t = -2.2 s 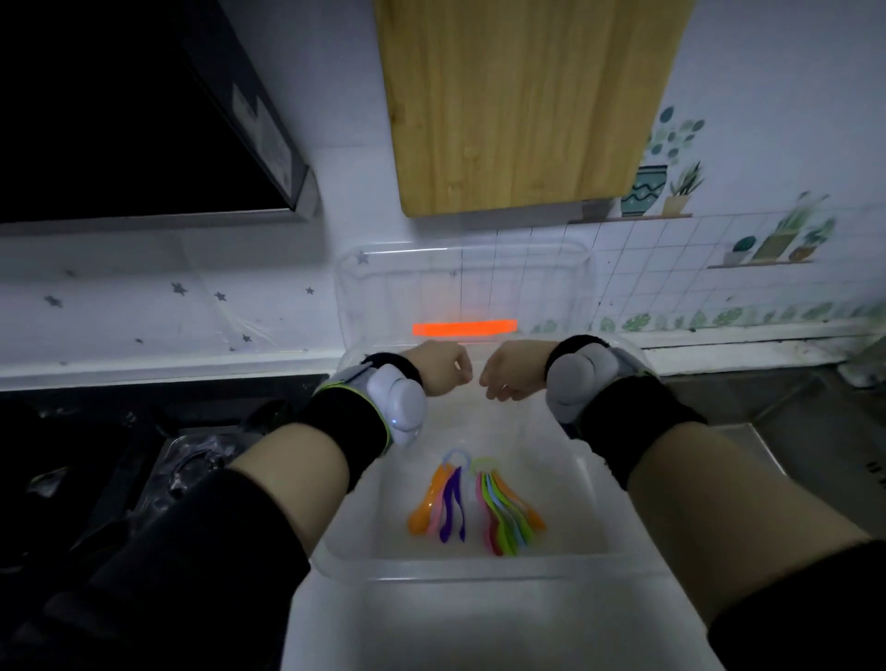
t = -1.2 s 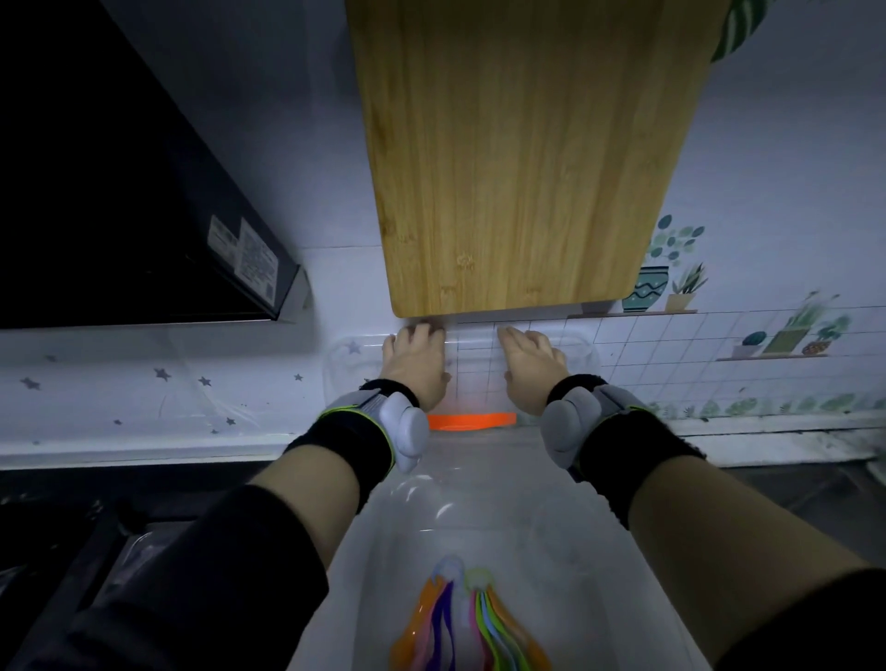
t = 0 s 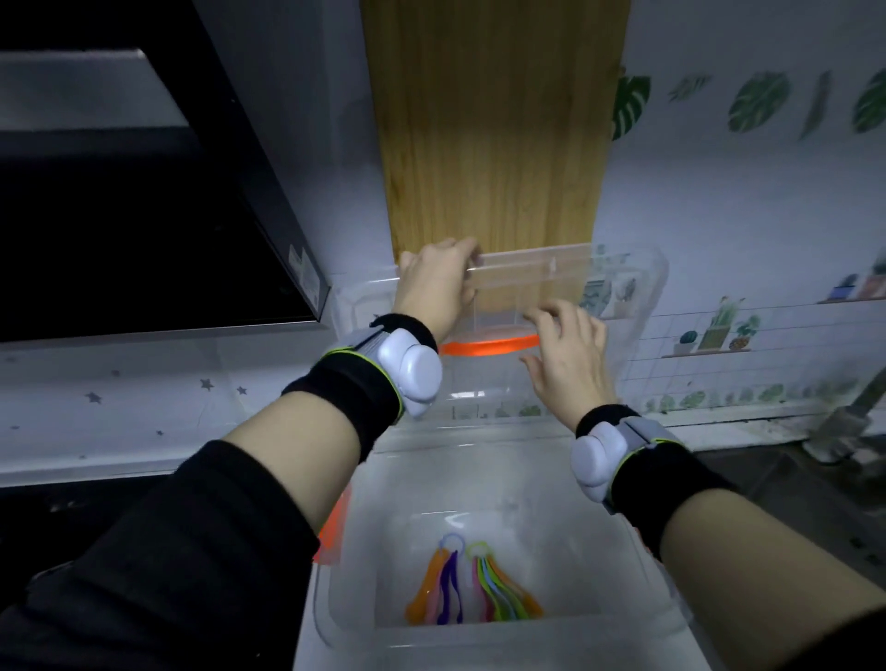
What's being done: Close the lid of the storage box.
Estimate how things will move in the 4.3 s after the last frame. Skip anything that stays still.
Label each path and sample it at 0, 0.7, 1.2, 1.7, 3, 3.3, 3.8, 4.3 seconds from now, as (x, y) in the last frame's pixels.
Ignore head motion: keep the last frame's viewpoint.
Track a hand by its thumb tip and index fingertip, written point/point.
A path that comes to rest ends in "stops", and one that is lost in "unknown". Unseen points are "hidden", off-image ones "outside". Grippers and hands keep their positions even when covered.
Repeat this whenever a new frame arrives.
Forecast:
clear plastic lid with orange handle: (493, 346) (521, 318) (493, 457) (488, 505) (510, 507) (523, 504) (547, 504) (547, 506)
left hand: (467, 287)/(478, 263) (489, 218)/(484, 185) (469, 332)/(470, 327) (438, 405)/(458, 396) (448, 429)/(470, 401) (425, 450)/(405, 421) (411, 465)/(383, 490) (412, 476)/(371, 492)
right hand: (532, 361)/(531, 320) (548, 341)/(531, 325) (508, 449)/(503, 422) (500, 510)/(494, 486) (519, 506)/(515, 486) (506, 484)/(515, 456) (410, 524)/(441, 443) (410, 525)/(441, 443)

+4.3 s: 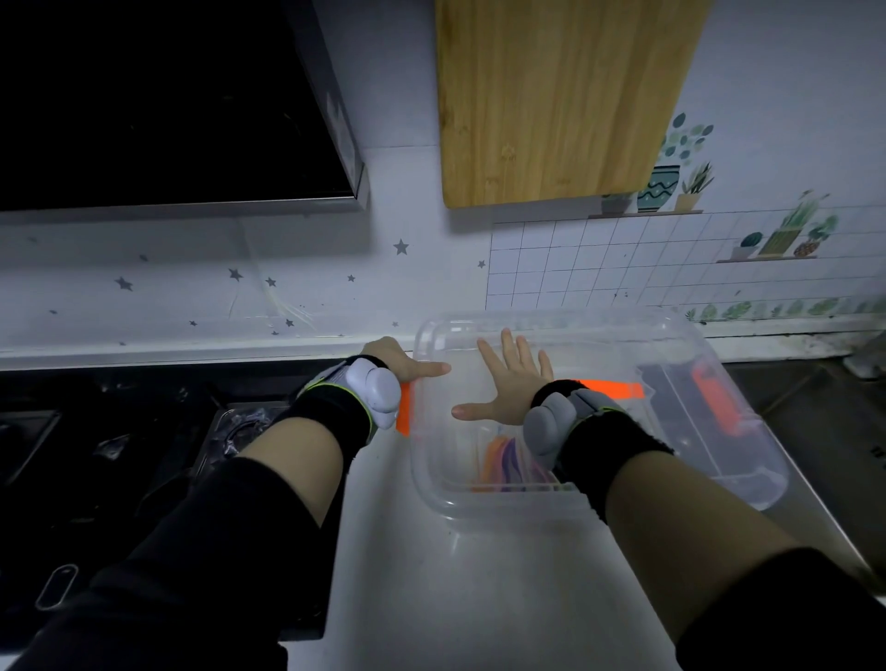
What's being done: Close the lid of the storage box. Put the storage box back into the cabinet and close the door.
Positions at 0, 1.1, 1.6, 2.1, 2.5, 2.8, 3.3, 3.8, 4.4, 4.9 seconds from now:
clear plastic lid with orange handle: (586, 401) (582, 401) (565, 397) (562, 398) (564, 398) (564, 399) (567, 397) (583, 406) (583, 412) (613, 373)
clear plastic storage box: (574, 445) (574, 445) (574, 445) (574, 445) (574, 445) (574, 445) (574, 445) (588, 486) (589, 500) (614, 480)
left hand: (453, 366)/(412, 380) (499, 346)/(483, 307) (627, 412)/(609, 338) (629, 415)/(614, 340) (629, 416)/(615, 342) (631, 415)/(615, 341) (601, 400)/(575, 350) (490, 423)/(459, 385) (443, 442)/(398, 447) (445, 408)/(434, 410)
right hand: (451, 411)/(481, 337) (524, 349)/(519, 335) (692, 374)/(677, 350) (712, 381)/(746, 401) (720, 378)/(751, 387) (722, 380)/(752, 387) (732, 395)/(746, 390) (745, 453)/(791, 450) (736, 466)/(760, 501) unknown

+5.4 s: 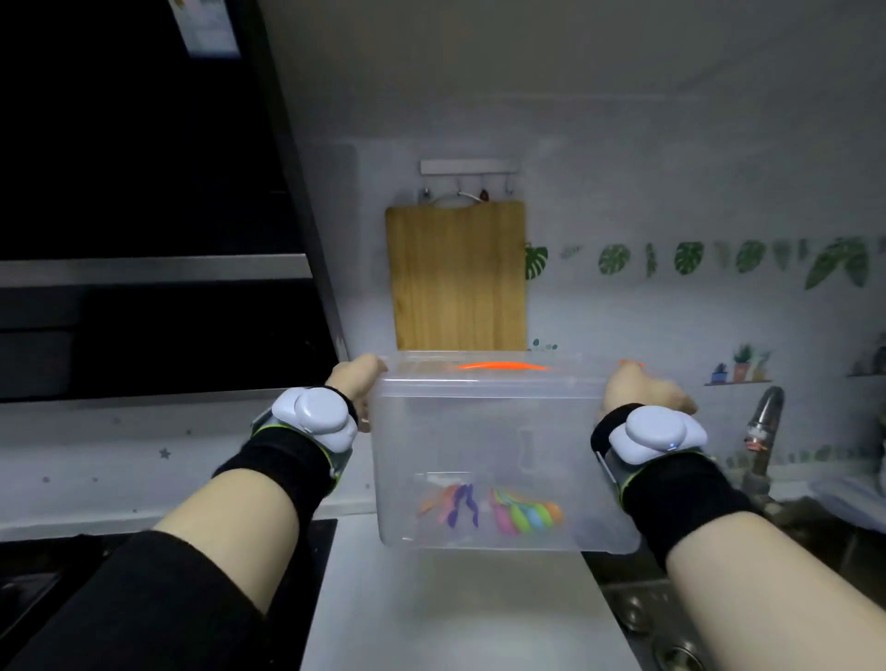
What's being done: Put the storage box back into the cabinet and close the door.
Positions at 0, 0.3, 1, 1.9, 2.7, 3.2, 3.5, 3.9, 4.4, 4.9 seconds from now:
clear plastic lid with orange handle: (503, 369) (518, 269) (565, 38) outside hidden outside outside outside outside outside
clear plastic storage box: (505, 454) (510, 383) (528, 236) outside outside outside outside outside outside outside
left hand: (390, 363)/(384, 369) (377, 266)/(379, 270) (352, 45)/(348, 61) outside unknown
right hand: (640, 373)/(667, 397) (663, 261)/(691, 298) (627, 87)/(771, 116) outside unknown

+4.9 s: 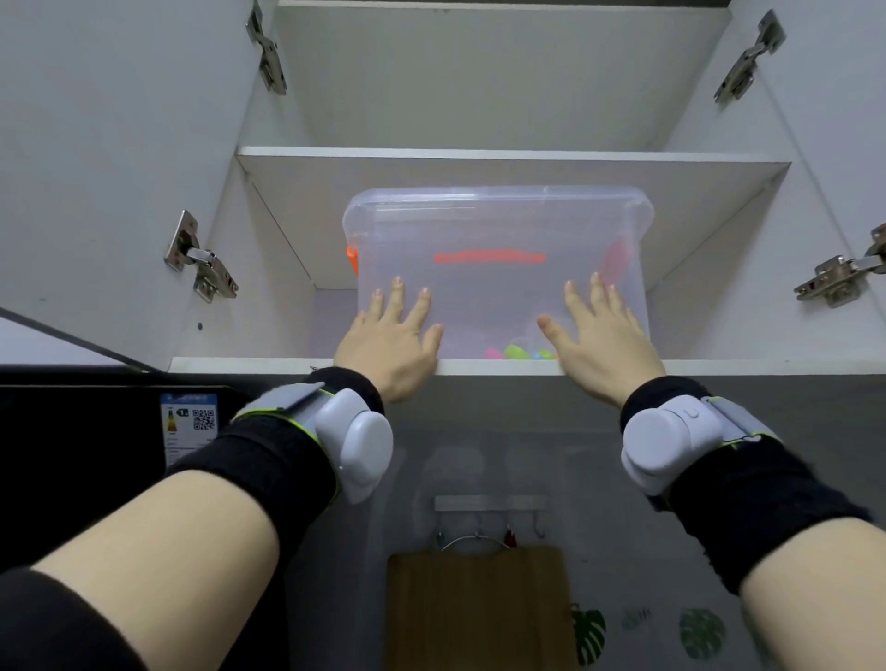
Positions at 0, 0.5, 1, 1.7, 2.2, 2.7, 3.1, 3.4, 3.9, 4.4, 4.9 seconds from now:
clear plastic lid with orange handle: (493, 241) (574, 232) stops
clear plastic storage box: (498, 288) (492, 299) (591, 277) stops
white cabinet door with black handle: (111, 145) (111, 145) (111, 145) (111, 145) outside outside (342, 44) (350, 106) (350, 161) (337, 184) (358, 151)
left hand: (434, 323)/(424, 283) (430, 329)/(405, 371) (323, 281)/(309, 272) unknown
right hand: (545, 318)/(567, 281) (543, 320)/(562, 373) (412, 273)/(443, 237) outside unknown

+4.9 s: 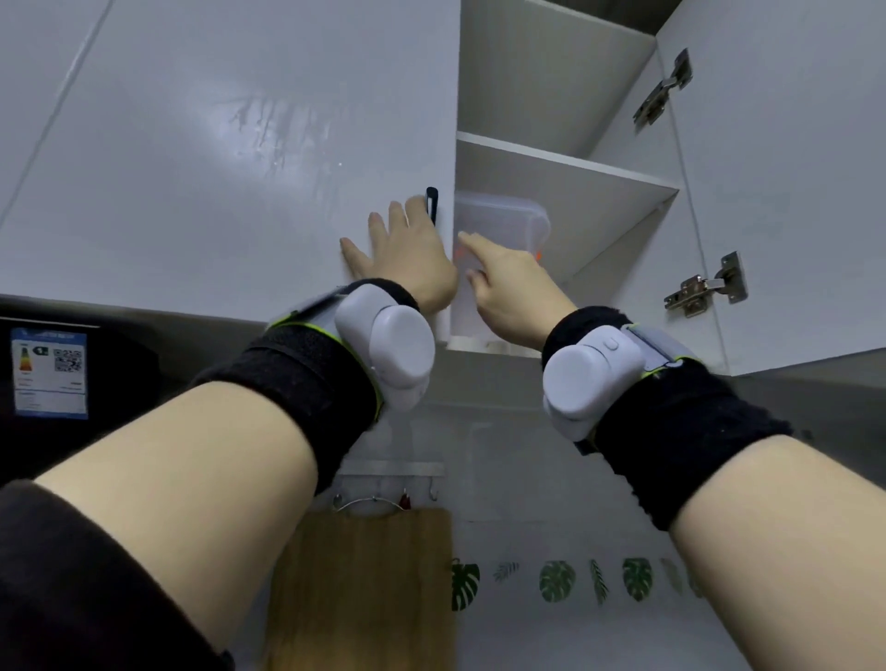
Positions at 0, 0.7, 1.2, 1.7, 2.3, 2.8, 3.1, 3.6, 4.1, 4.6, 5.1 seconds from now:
white cabinet door with black handle: (789, 159) (789, 159) (789, 159) outside (828, 60) (649, 113) (633, 168) (619, 204) (614, 219) (610, 227) (610, 227)
left hand: (425, 260)/(417, 199) (806, 161)/(763, 99) outside outside outside (598, 86)/(607, 109) (541, 164)/(520, 175) (487, 214)/(444, 165) (468, 242)/(433, 176) (464, 256)/(432, 180) (442, 352)/(410, 277)
right hand: (476, 270)/(462, 245) outside outside outside outside (640, 124)/(651, 32) (555, 181)/(566, 122) (502, 230)/(520, 167) (491, 253)/(506, 195) (483, 270)/(502, 209) (484, 373)/(511, 305)

